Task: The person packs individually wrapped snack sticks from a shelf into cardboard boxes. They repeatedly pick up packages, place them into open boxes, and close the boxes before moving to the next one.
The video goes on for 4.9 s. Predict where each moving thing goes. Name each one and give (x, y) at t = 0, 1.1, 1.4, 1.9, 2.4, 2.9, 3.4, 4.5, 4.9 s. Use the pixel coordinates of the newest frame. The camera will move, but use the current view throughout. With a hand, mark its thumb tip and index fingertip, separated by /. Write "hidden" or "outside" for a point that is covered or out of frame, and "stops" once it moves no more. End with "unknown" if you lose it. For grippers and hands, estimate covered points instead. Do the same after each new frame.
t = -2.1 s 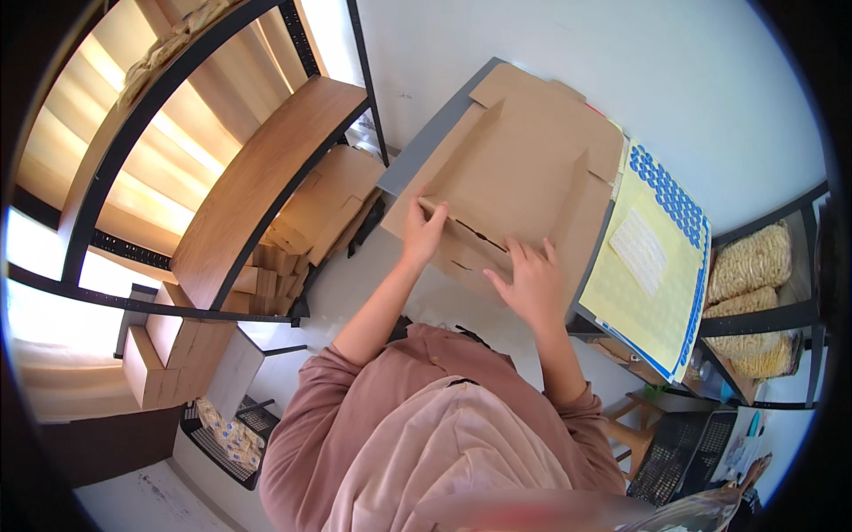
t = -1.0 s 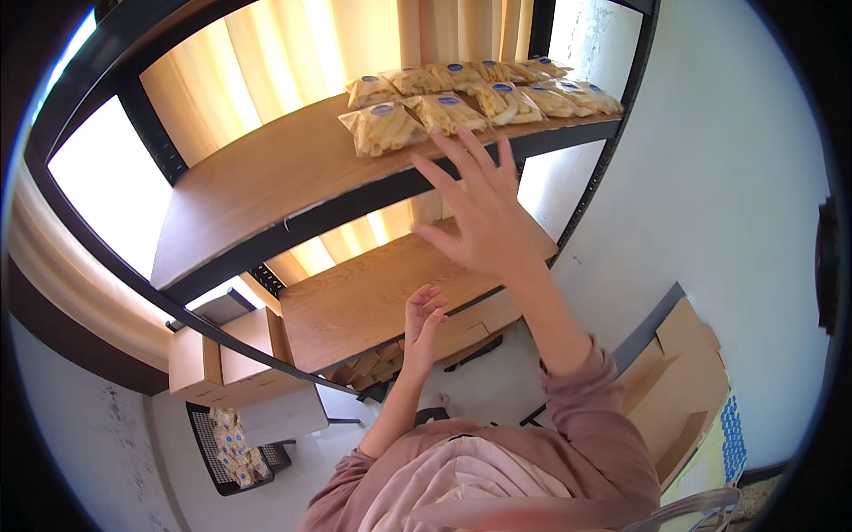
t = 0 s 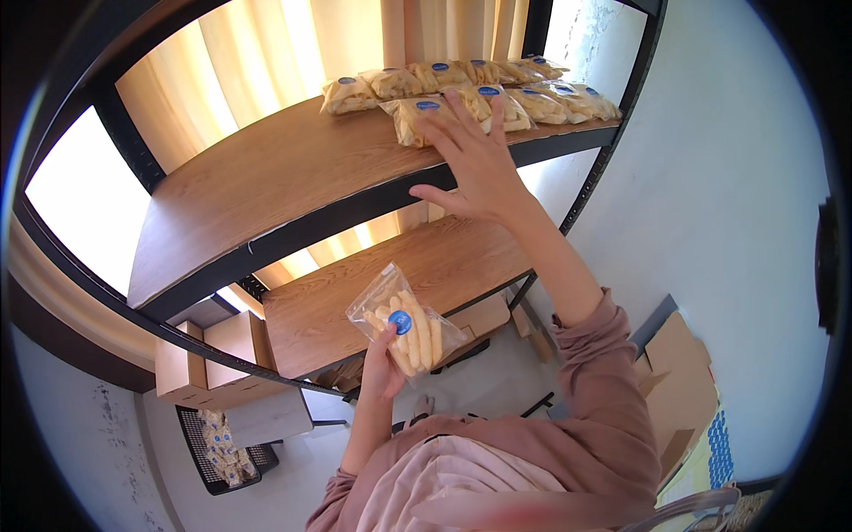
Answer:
clear snack stick packet with blue label: (405, 330) (388, 343) (401, 352) (378, 354) (392, 341) (462, 333) (532, 368) (579, 437) (564, 400)
clear snack stick packet with blue label: (421, 120) (411, 311) (416, 322) (400, 328) (415, 319) (492, 334) (554, 376) (599, 448) (587, 408)
clear snack stick packet with blue label: (501, 108) (461, 140) (435, 292) (426, 311) (444, 307) (526, 340) (591, 393) (650, 457) (659, 447)
clear snack stick packet with blue label: (541, 106) (541, 106) (541, 106) (529, 103) (502, 161) (639, 328) (629, 453) (617, 449) (612, 447)
left hand: (386, 323)/(403, 304) (361, 336)/(392, 292) (359, 353)/(389, 304) (338, 352)/(371, 316) (369, 333)/(397, 305) (448, 311)/(489, 305) (541, 351)/(574, 354) (584, 410)/(613, 417) (568, 370)/(616, 384)
right hand: (418, 189)/(418, 127) (488, 184)/(479, 162) (464, 337)/(445, 332) (530, 131)/(543, 94) (529, 199)/(515, 166) (652, 366)/(652, 345) (616, 473)/(629, 454) (643, 442)/(657, 422) (674, 458)/(684, 452)

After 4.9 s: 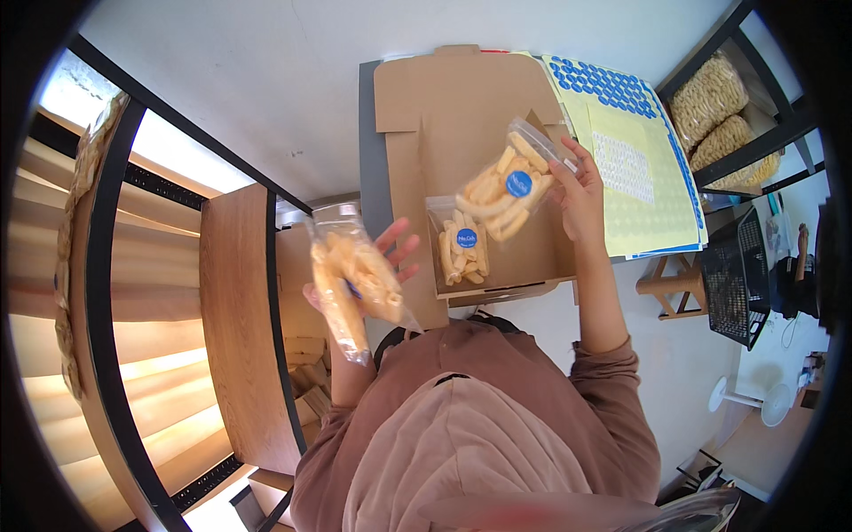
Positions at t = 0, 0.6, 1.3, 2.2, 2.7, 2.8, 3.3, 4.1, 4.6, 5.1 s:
clear snack stick packet with blue label: (338, 303) (313, 298) (365, 249) (456, 215) (532, 238) (527, 251) (518, 248) (518, 248) (518, 248) hidden
clear snack stick packet with blue label: (369, 275) (348, 276) (462, 159) (526, 187) (526, 187) (526, 187) (518, 189) (493, 183) stops
clear snack stick packet with blue label: (507, 186) (467, 187) (479, 184) (479, 184) (479, 184) (479, 184) (464, 182) (477, 198) stops
clear snack stick packet with blue label: (462, 246) (462, 246) (462, 246) (466, 245) (469, 244) (473, 246) (485, 266) (485, 266) (485, 266) hidden
left hand: (295, 293)/(364, 218) (286, 293)/(326, 235) (346, 252)/(387, 209) (439, 207)/(447, 193) (478, 249)/(465, 202) (486, 260)/(483, 213) (502, 252)/(490, 194) (486, 231)/(466, 167) (335, 333)/(288, 337) (372, 469)/(362, 473)
right hand: (551, 162)/(556, 142) (504, 188)/(523, 170) (514, 148)/(510, 139) (486, 252)/(496, 217) (549, 240)/(554, 203) (547, 243)/(547, 204) (519, 208)/(512, 175) (501, 209)/(496, 177) (361, 330)/(340, 322) (369, 470)/(356, 472)

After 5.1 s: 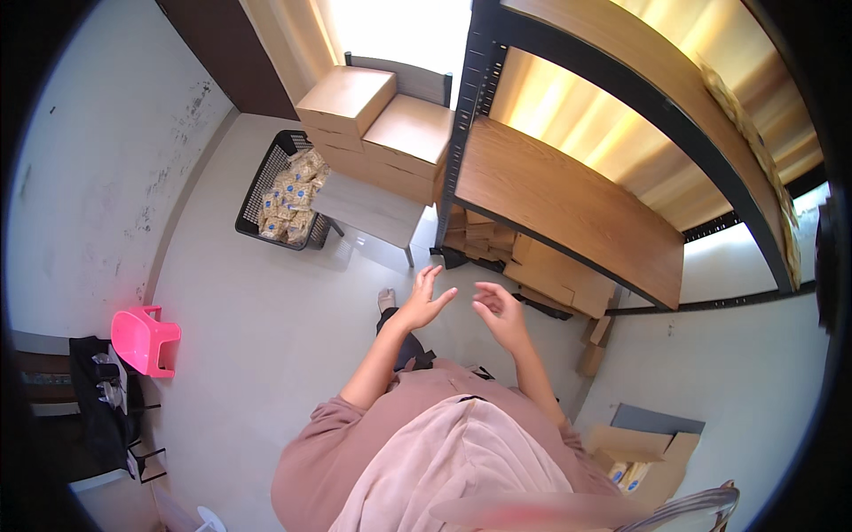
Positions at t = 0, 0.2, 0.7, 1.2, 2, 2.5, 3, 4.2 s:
clear snack stick packet with blue label: hidden hidden hidden hidden (422, 157) (423, 147) (482, 221) (472, 153)
left hand: (454, 293)/(438, 266) (388, 241)/(387, 233) (386, 162)/(386, 163) (391, 130)/(397, 125) (412, 85)/(412, 93) (413, 84)/(415, 93) (411, 81)/(413, 90) (413, 73)/(414, 80)
right hand: (475, 304)/(476, 286) (421, 225)/(422, 217) (417, 172)/(423, 171) (433, 146)/(437, 141) (428, 172)/(433, 147) (424, 162)/(436, 141) (478, 225)/(490, 224) (427, 130)/(425, 139)

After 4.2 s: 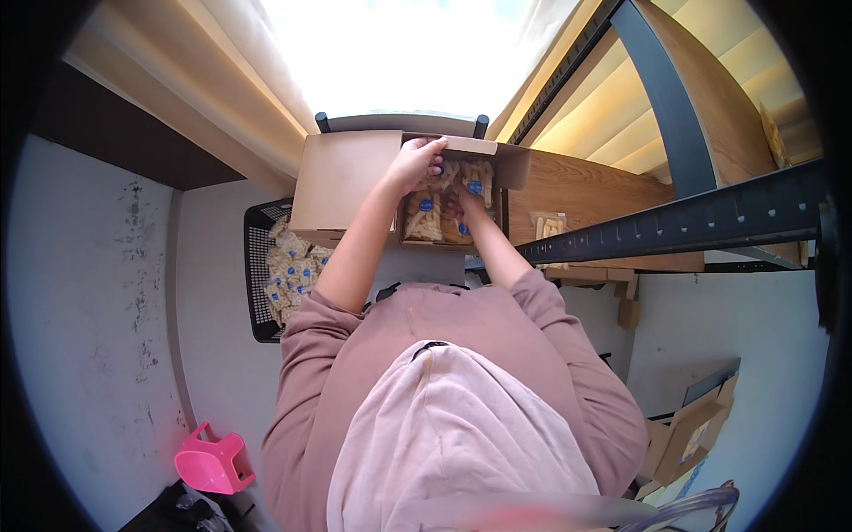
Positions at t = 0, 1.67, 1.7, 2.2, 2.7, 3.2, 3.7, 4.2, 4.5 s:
left hand: (445, 137)/(446, 144) (447, 147)/(450, 153) (447, 150)/(450, 156) (440, 221)/(440, 225) (428, 233)/(412, 235) (419, 231)/(417, 240) (420, 233)/(423, 239) stops
right hand: (454, 181)/(453, 192) (436, 237)/(436, 212) (438, 238)/(438, 213) (496, 236)/(500, 208) (490, 244)/(492, 220) (464, 244)/(461, 223) stops

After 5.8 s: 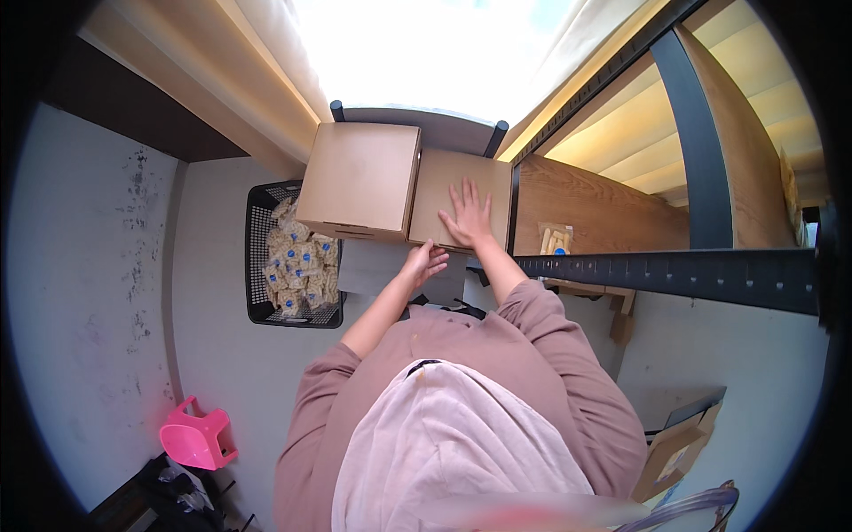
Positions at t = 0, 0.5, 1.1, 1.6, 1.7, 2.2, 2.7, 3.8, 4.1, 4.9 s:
clear snack stick packet with blue label: (556, 245) (556, 245) (556, 245) (556, 245) (556, 245) (556, 245) (556, 245) (675, 455) (670, 466) (660, 358)
left hand: (430, 236)/(435, 242) (444, 259)/(447, 214) (436, 256)/(446, 200) (439, 258)/(445, 202) (440, 252)/(444, 200) (454, 277)/(467, 237) (514, 328)/(514, 306) (665, 454)/(675, 442) (663, 457)/(679, 444) (670, 382)/(673, 364)
right hand: (442, 212)/(452, 184) (462, 257)/(484, 220) (476, 260)/(483, 215) (476, 257)/(480, 210) (474, 259)/(481, 211) (482, 298)/(485, 293) (549, 342)/(550, 337) (680, 464)/(685, 469) (672, 472)/(679, 477) (712, 398)/(729, 394)

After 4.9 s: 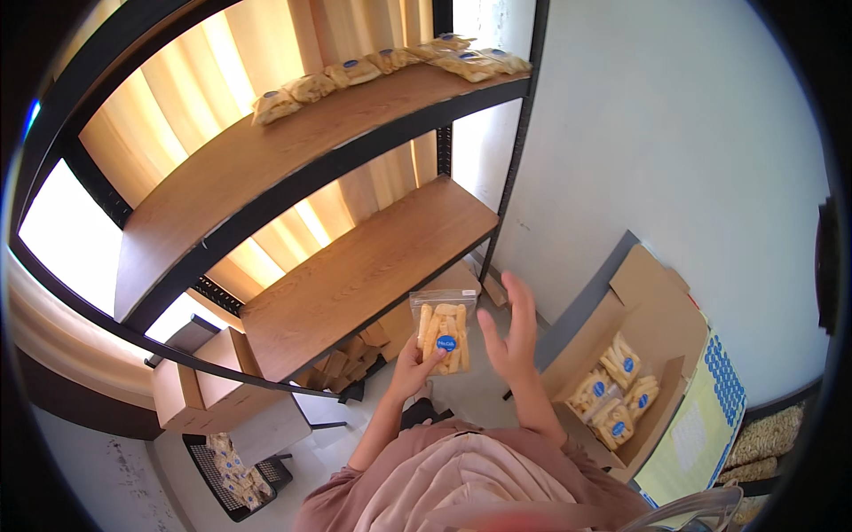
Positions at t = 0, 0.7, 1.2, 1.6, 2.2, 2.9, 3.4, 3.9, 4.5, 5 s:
clear snack stick packet with blue label: (443, 334) (345, 318) (476, 301) (580, 316) (561, 310) (395, 305) (359, 318) (460, 310) (604, 296) (553, 298)
clear snack stick packet with blue label: (467, 65) (466, 69) (732, 197) (635, 396) (595, 389) hidden hidden (601, 389) stops
clear snack stick packet with blue label: (505, 61) (505, 61) (505, 61) (505, 61) (505, 61) (505, 61) (499, 68) (671, 271) (627, 413) (627, 414)
left hand: (444, 351)/(438, 329) (340, 325)/(335, 315) (465, 296)/(473, 291) (580, 308)/(573, 303) (560, 302)/(557, 295) (377, 303)/(379, 295) (342, 315)/(344, 310) (453, 301)/(459, 297) (606, 292)/(603, 283) (564, 299)/(561, 289)
right hand: (482, 314)/(507, 276) (479, 82)/(497, 57) (738, 212)/(752, 195) (621, 410)/(658, 400) (581, 407)/(616, 386) (513, 116)/(522, 81) (500, 78)/(512, 64) (672, 298)/(677, 274) (601, 419)/(634, 418) (597, 412)/(633, 397)

